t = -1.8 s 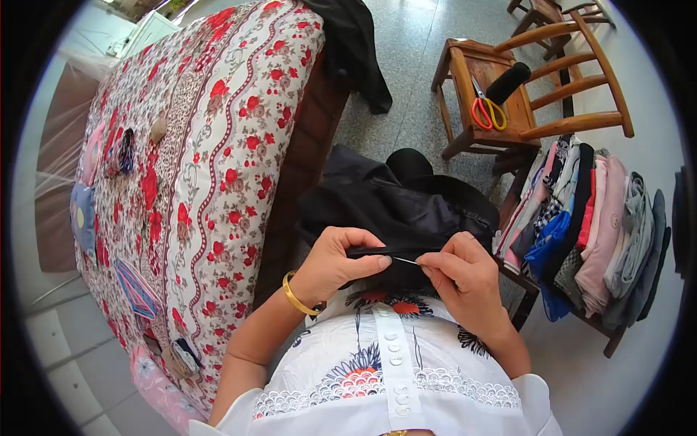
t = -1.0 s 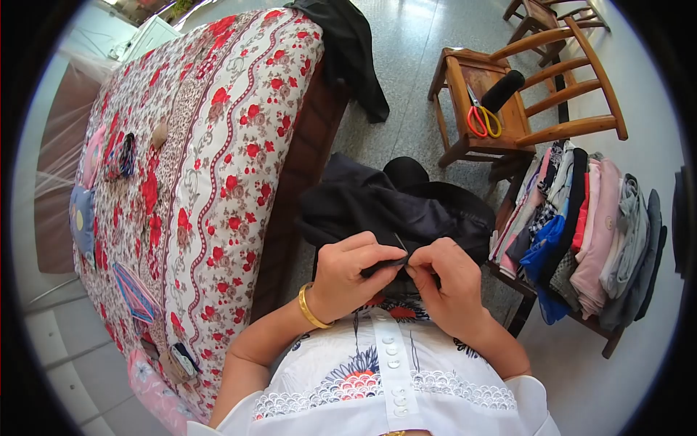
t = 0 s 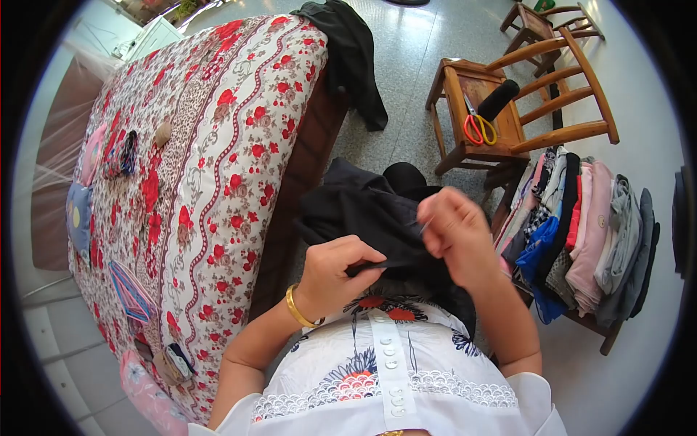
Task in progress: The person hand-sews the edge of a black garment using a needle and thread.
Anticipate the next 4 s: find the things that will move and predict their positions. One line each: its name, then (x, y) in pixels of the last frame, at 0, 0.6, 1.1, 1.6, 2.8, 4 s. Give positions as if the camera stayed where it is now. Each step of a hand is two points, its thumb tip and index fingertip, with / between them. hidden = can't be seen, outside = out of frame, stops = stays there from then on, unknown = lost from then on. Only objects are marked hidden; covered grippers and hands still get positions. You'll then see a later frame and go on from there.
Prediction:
black garment: (387, 227) (381, 233) (374, 230) (356, 223) (368, 221) (372, 215)
threaded sewing needle: (423, 228) hidden hidden (357, 257) (369, 259) hidden
left hand: (376, 266)/(378, 256) (339, 263)/(341, 254) (332, 272)/(333, 261) (336, 276)/(341, 263) (344, 280)/(353, 265) (360, 267)/(360, 265)
right hand: (437, 202)/(433, 217) (615, 95)/(611, 94) (631, 105)/(630, 104) (374, 250)/(370, 247) (387, 251)/(382, 248) (373, 268)/(370, 266)

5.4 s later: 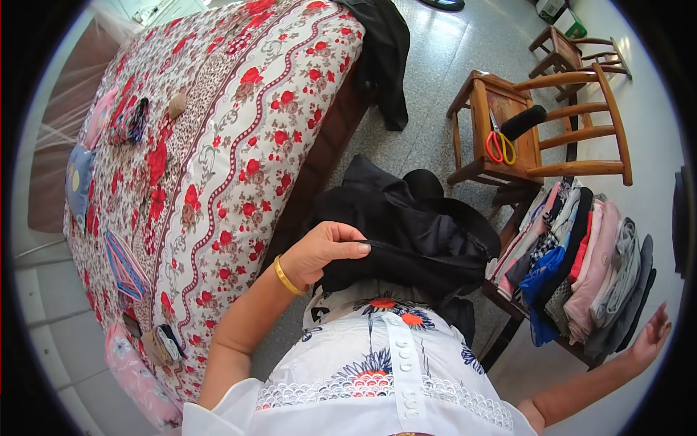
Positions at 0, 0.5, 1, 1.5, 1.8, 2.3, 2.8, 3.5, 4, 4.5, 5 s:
black garment: (405, 231) (402, 234) (393, 233) (395, 234) (393, 232) (396, 231) (399, 233) (405, 218) (400, 237) (393, 242) (390, 242)
left hand: (365, 250)/(368, 246) (358, 257)/(361, 252) (350, 274)/(351, 267) (355, 277)/(356, 269) (355, 276)/(356, 268) (356, 276)/(356, 270) (377, 276)/(375, 271) (383, 280)/(388, 272) (361, 269)/(360, 264) (346, 273)/(347, 274) (342, 277)/(343, 276)

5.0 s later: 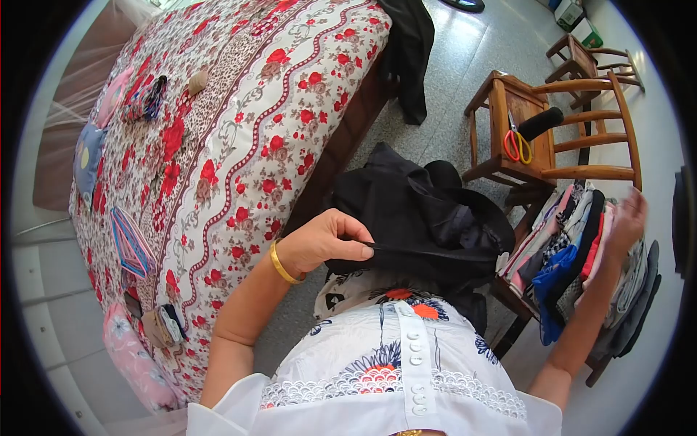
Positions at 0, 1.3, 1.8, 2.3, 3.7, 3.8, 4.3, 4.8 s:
black garment: (419, 221) (428, 208) (427, 208) (427, 209) (439, 194) (441, 197) (448, 222) (436, 217)
left hand: (370, 255)/(370, 253) (398, 264)/(401, 261) (399, 266)/(402, 260) unknown
right hand: (628, 196)/(630, 189) (427, 256)/(425, 262) (427, 254)/(422, 260) (426, 255)/(422, 261) (442, 242)/(447, 237) (450, 245)/(457, 241) unknown

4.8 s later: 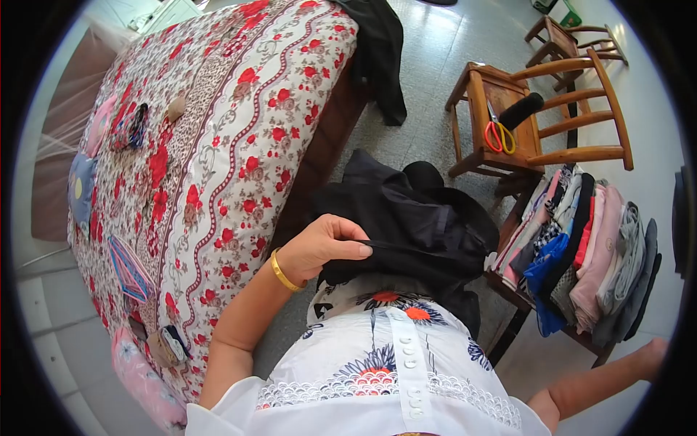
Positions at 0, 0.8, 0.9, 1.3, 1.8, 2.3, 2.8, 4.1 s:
black garment: (405, 225) (397, 221) (396, 221) (392, 219) (394, 220) (395, 218) (402, 212) (403, 202)
threaded sewing needle: hidden (394, 262) (383, 262) (374, 265) (378, 265) (382, 265) (403, 252) hidden
left hand: (367, 251)/(369, 248) (356, 267)/(357, 259) (356, 267)/(357, 260) (358, 269)/(358, 263) (359, 270)/(359, 264) (368, 272)/(365, 266) (381, 254)/(383, 243) (384, 262)/(388, 251)

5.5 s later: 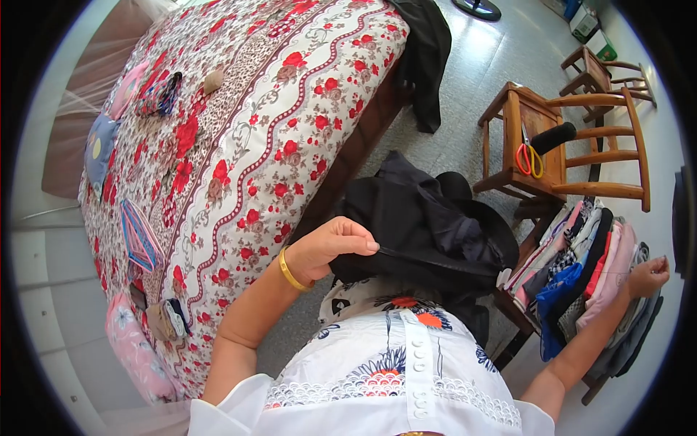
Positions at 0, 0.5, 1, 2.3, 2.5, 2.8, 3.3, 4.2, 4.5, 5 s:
black garment: (420, 231) (428, 235) (430, 220) (432, 220) (433, 219) (437, 220) (435, 212) (447, 227) (441, 232) (438, 231)
left hand: (372, 247)/(377, 250) (382, 250)/(387, 255) (392, 281)/(388, 283) (404, 276)/(407, 276) (405, 277)/(408, 275) (409, 280)/(411, 276) (417, 267)/(419, 263) (426, 262)/(425, 259) (399, 260)/(401, 257) (385, 255)/(388, 250)
right hand: (663, 258)/(665, 259) (583, 203)/(578, 194) (424, 264)/(426, 267) (437, 269)/(433, 274) (437, 267)/(432, 274) (435, 269)/(433, 275) (440, 250)/(438, 248) (599, 246)/(577, 262) unknown

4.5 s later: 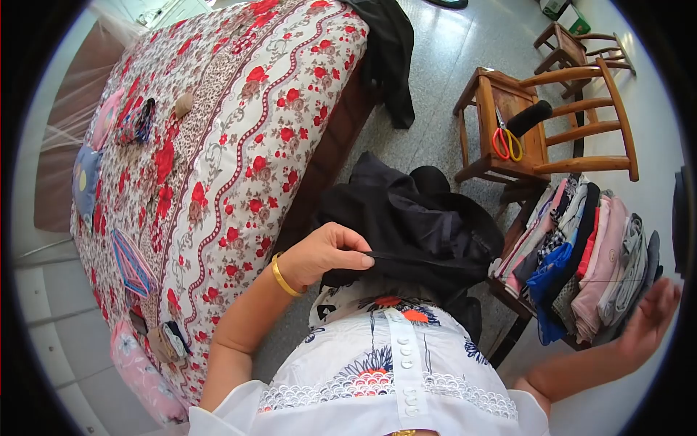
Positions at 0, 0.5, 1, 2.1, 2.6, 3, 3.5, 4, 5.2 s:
black garment: (409, 231) (406, 230) (408, 232) (414, 225) (414, 224) (414, 225) (419, 215) stops
threaded sewing needle: hidden hidden hidden (412, 270) (411, 273) (412, 273) (415, 247) (417, 245) hidden
left hand: (369, 264)/(371, 260) (355, 260)/(357, 255) (359, 266)/(363, 259) (389, 275)/(391, 271) (388, 275)/(387, 272) (393, 276)/(392, 275) (404, 263)/(407, 253) (402, 262)/(406, 252) (398, 272)/(410, 264)

